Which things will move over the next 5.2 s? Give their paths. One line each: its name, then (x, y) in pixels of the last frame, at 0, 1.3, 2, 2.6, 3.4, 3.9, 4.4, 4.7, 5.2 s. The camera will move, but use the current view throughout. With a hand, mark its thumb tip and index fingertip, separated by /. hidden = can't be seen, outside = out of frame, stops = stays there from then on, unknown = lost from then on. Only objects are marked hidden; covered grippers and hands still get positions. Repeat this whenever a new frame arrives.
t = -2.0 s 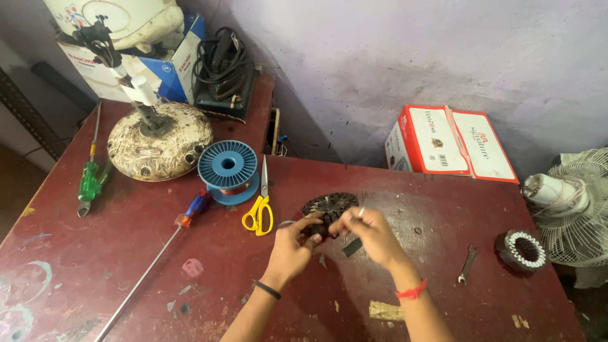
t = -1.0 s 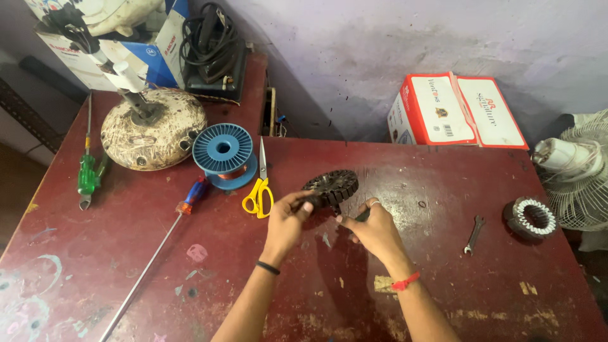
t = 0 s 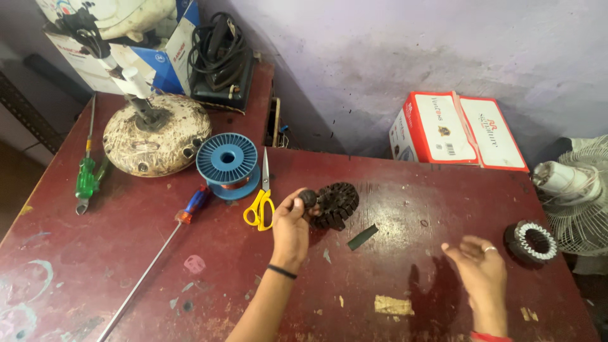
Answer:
left hand: (301, 197)/(308, 188) (328, 228)/(332, 204) (325, 229)/(329, 207) (323, 230)/(327, 208) (316, 229)/(324, 211) stops
right hand: (449, 246)/(460, 240) (348, 218)/(346, 219) (374, 215)/(365, 213) (386, 227)/(381, 241) (418, 225)/(427, 220) (357, 230)/(353, 228) (361, 205)/(354, 206) (366, 215)/(364, 230) (407, 202)/(404, 218)

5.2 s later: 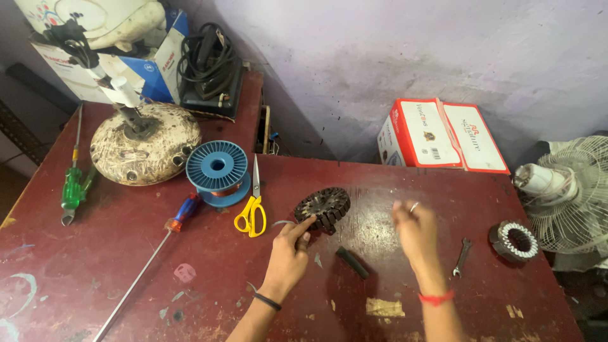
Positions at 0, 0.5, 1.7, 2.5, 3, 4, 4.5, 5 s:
right hand: (394, 204)/(391, 220) (428, 227)/(437, 223) (359, 211)/(351, 214) (379, 221)/(391, 213) (333, 229)/(329, 226) (407, 255)/(402, 255) (338, 231)/(341, 222) (350, 224)/(350, 223)

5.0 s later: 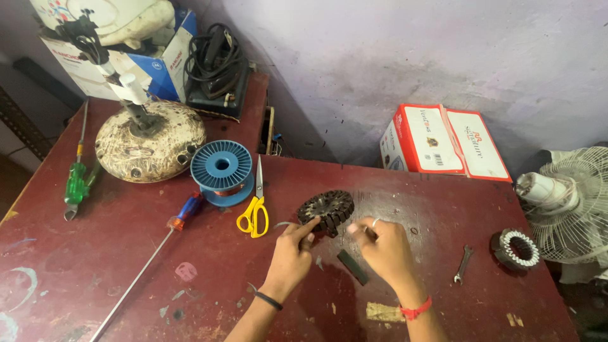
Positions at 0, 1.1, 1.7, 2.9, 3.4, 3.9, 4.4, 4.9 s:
right hand: (354, 227)/(354, 226) (337, 254)/(327, 253) (341, 265)/(335, 266) (345, 240)/(347, 245) (368, 206)/(374, 226) (361, 249)/(374, 269) (463, 234)/(467, 234) (358, 232)/(376, 220)

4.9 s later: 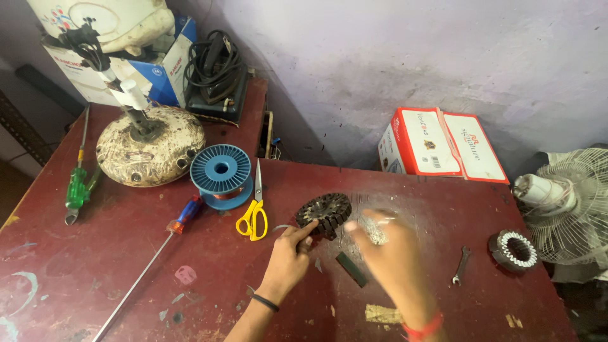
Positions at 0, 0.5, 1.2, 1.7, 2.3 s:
right hand: (355, 233)/(373, 221) (368, 199)/(360, 205) (387, 199)/(384, 215) (360, 265)/(360, 280) (461, 230)/(468, 240)

